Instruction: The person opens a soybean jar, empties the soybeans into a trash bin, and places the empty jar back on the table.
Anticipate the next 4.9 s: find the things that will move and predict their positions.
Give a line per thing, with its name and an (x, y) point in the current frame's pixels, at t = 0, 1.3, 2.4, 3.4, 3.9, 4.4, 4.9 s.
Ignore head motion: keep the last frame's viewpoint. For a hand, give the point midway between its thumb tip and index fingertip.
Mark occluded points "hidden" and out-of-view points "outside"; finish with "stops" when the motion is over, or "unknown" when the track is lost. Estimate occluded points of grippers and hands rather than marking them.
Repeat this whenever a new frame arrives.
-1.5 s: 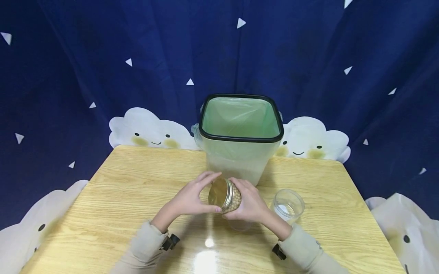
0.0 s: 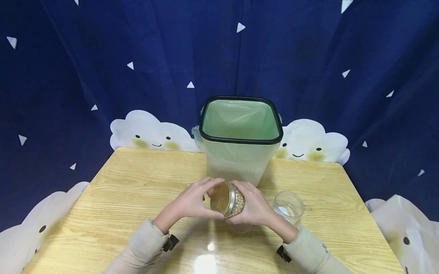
clear plastic soybean jar: (235, 202) (237, 204) (236, 202) (234, 201) (240, 199) (246, 197) (250, 197)
round metal jar lid: (222, 199) (223, 203) (222, 200) (211, 197) (192, 204) (183, 206) (186, 211)
left hand: (225, 198) (227, 202) (227, 200) (216, 197) (195, 201) (188, 204) (190, 210)
right hand: (230, 201) (231, 203) (230, 202) (233, 202) (240, 201) (246, 198) (251, 197)

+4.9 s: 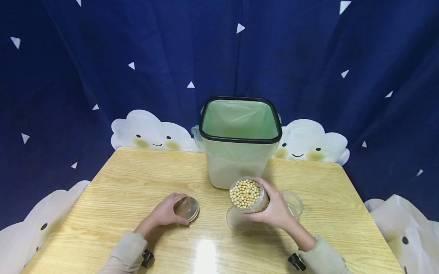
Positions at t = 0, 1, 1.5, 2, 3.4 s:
clear plastic soybean jar: (249, 196) (265, 186) (266, 185) (267, 184) hidden
left hand: (190, 209) (188, 179) (187, 151) (197, 128) unknown
right hand: (250, 196) (267, 183) stops

